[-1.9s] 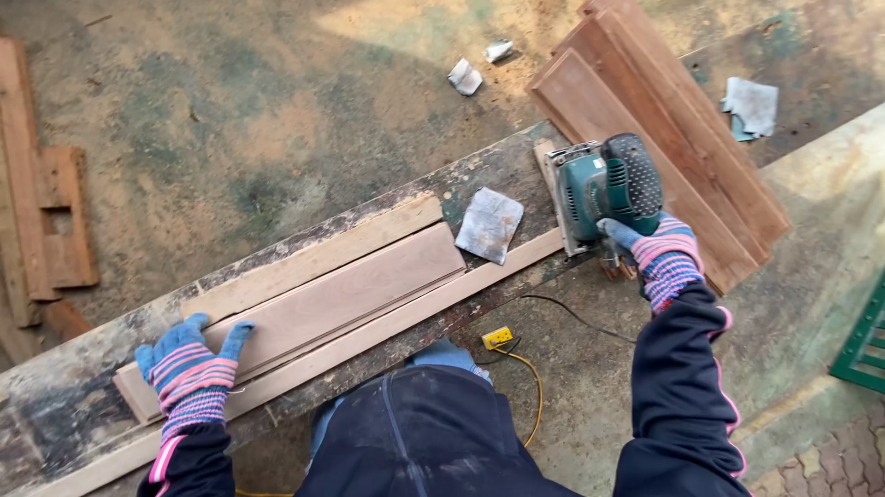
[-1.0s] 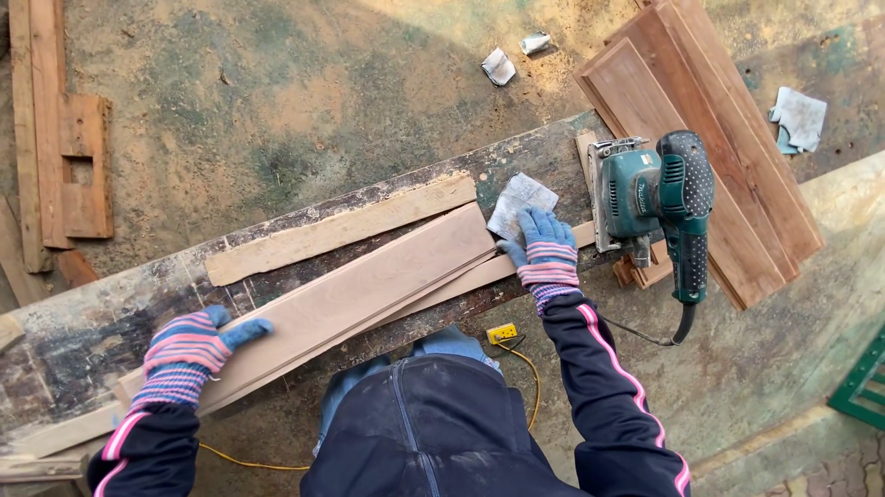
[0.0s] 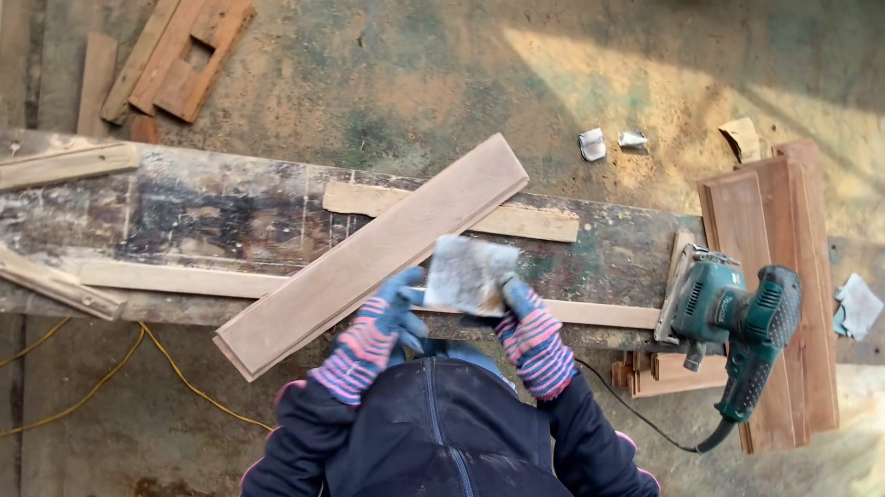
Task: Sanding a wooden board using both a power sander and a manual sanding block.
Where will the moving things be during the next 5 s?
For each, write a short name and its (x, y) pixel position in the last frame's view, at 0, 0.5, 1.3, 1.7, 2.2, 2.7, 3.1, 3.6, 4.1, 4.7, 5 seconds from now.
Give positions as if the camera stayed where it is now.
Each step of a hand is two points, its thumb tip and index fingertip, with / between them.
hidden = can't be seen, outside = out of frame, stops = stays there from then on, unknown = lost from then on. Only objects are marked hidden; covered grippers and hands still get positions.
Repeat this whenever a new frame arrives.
pale grooved wooden board: (373, 257) (373, 257) (366, 254) (366, 253) (376, 253) (377, 252) (377, 250) (373, 258) (371, 254) (348, 269) (348, 269)
white-gray sandpaper pad: (470, 275) (448, 307) (439, 205) (405, 220) (496, 191) (517, 176) (513, 146) (507, 180) (464, 199) (471, 191) (461, 188)
left hand: (416, 294)/(411, 281) (444, 308)/(448, 328) (329, 270)/(311, 227) (323, 267)/(303, 227) (323, 267)/(303, 227) (327, 263)/(306, 222) (325, 265)/(305, 223) (323, 266)/(302, 226) (323, 265)/(300, 223) (260, 318)/(220, 274) (253, 306)/(221, 268)
right hand: (513, 288)/(494, 277) (465, 358)/(444, 307) (428, 241)/(421, 204) (405, 245)/(395, 217) (486, 225)/(475, 189) (487, 217)/(475, 186) (503, 160)/(499, 133) (497, 205)/(494, 166) (436, 252)/(430, 250) (454, 216)/(451, 180) (444, 206)/(442, 175)

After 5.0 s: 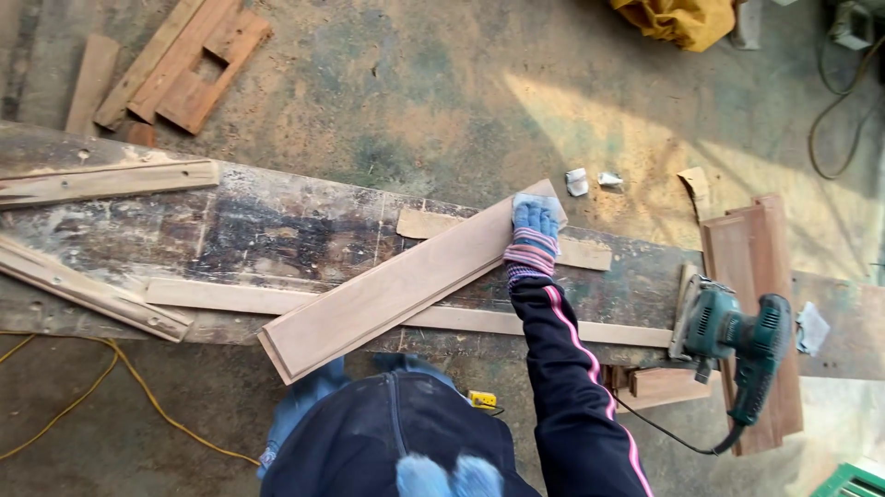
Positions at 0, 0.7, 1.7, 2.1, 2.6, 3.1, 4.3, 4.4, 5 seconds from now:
pale grooved wooden board: (415, 280) (415, 280) (443, 283) (444, 275) (415, 273) (436, 264) (439, 261) stops
white-gray sandpaper pad: (536, 210) (521, 212) (309, 325) (340, 331) (377, 308) (401, 272) (546, 215) (546, 215) (559, 203)
left hand: (380, 311)/(341, 272) (305, 334)/(268, 328) (306, 369)/(304, 364) (316, 364)/(306, 355) (321, 338)/(293, 300) (371, 309)/(351, 264) (380, 305)/(360, 255) stops
right hand: (518, 225)/(519, 197) (508, 240)/(505, 206) (335, 364)/(299, 330) (383, 337)/(365, 301) (382, 333)/(370, 299) (398, 290)/(393, 260) (514, 235)/(538, 205) (510, 239)/(533, 207) (526, 233)/(543, 196)

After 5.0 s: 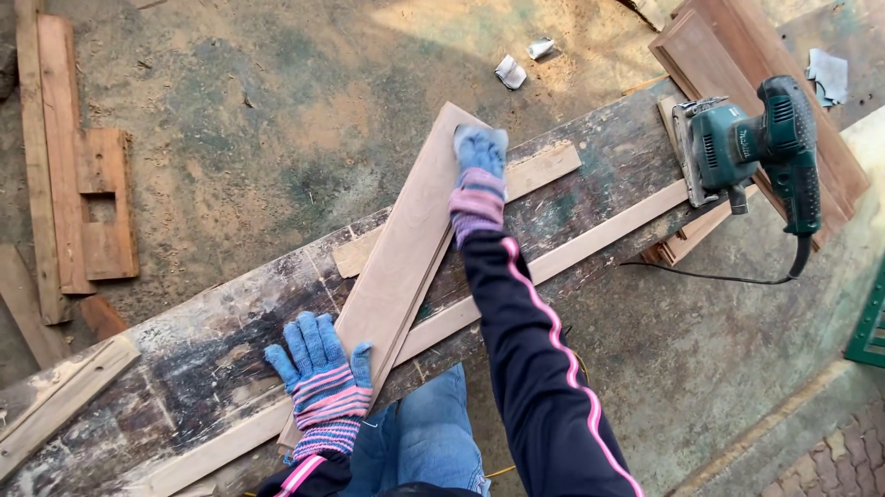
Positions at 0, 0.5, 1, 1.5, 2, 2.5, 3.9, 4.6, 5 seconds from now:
pale grooved wooden board: (398, 269) (391, 274) (387, 270) (387, 301) (384, 316) (388, 317) (391, 314) (426, 260) (429, 280)
white-gray sandpaper pad: (480, 142) (458, 189) (398, 310) (380, 246) (379, 262) (407, 274) (418, 221) (321, 408) (368, 300)
left hand: (368, 349)/(322, 316) (367, 351)/(320, 317) (364, 347)/(317, 317) (372, 353)/(326, 326) (348, 364)/(284, 368) (350, 360)/(288, 363) (348, 362)/(291, 363) (368, 402)/(351, 412) (373, 397)/(373, 404)
right hand: (467, 190)/(460, 145) (455, 223)/(443, 176) (402, 316)/(390, 292) (403, 256)/(374, 234) (405, 274)/(372, 258) (440, 288)/(403, 267) (438, 256)/(401, 229) (355, 414)/(314, 418) (393, 326)/(351, 310)

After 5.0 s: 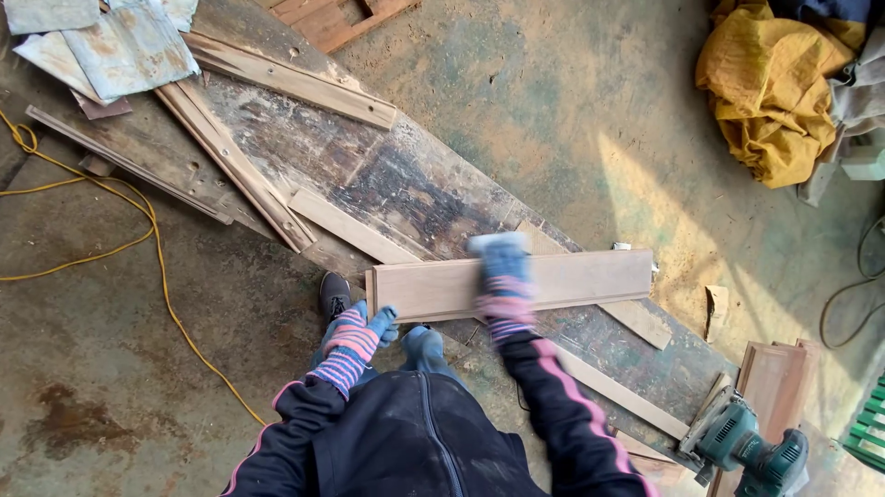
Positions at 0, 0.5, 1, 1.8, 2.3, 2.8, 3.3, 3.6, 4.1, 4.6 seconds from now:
pale grooved wooden board: (512, 284) (500, 279) (489, 271) (501, 270) (493, 269) (496, 274) (496, 276) (496, 275) (484, 276) (538, 277)
white-gray sandpaper pad: (498, 250) (559, 256) (620, 256) (440, 287) (479, 277) (521, 270) (509, 269) (635, 262) (646, 249) (535, 292)
left hand: (392, 308)/(380, 313) (385, 304)/(367, 309) (364, 299)/(356, 301) (366, 300)/(356, 301) (360, 304)/(353, 308) (365, 302)/(357, 310) (367, 301)/(358, 310) (364, 300)/(355, 307) (349, 300)/(342, 306) (378, 294)/(330, 269)
right hand: (485, 282)/(483, 243) (530, 273)/(535, 240) (589, 268)/(596, 242) (472, 300)/(472, 260) (509, 305)/(514, 262) (522, 306)/(527, 263) (519, 287)/(526, 259) (616, 273)/(619, 248) (599, 271)/(607, 241) (534, 328)/(515, 307)

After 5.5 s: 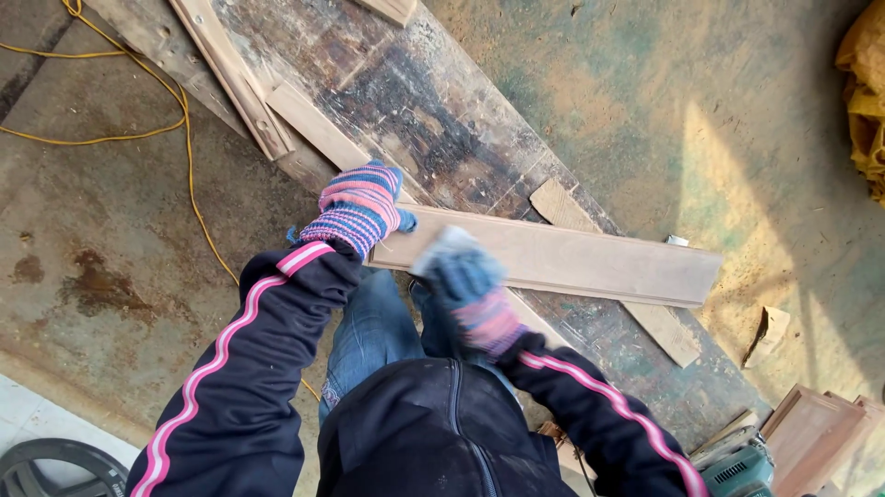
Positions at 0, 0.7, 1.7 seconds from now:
pale grooved wooden board: (539, 257) (556, 249) (552, 229)
white-gray sandpaper pad: (449, 257) (409, 254) (500, 256)
left hand: (409, 219)/(376, 184) (415, 212)/(367, 177) (466, 224)/(478, 173)
right hand: (443, 290)/(429, 267) (391, 291)/(381, 261) (487, 289)/(486, 255)

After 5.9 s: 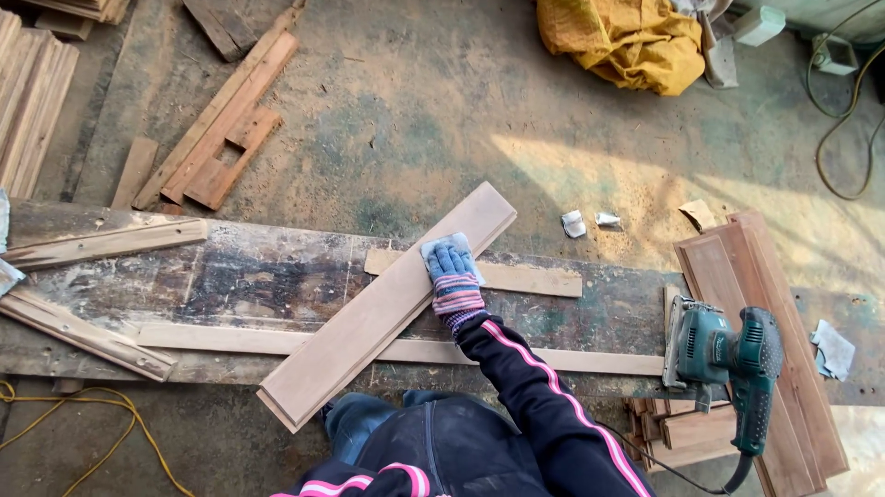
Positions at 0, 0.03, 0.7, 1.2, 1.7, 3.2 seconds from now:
pale grooved wooden board: (390, 305) (390, 305) (384, 303) (385, 306) (383, 308) (371, 307)
white-gray sandpaper pad: (449, 257) (449, 257) (409, 285) (421, 261) (411, 248) (410, 287)
right hand: (436, 283)/(428, 252) (436, 283)/(428, 252) (400, 316)/(392, 284) (422, 274)/(416, 244) (408, 273)/(399, 242) (455, 277)/(437, 261)

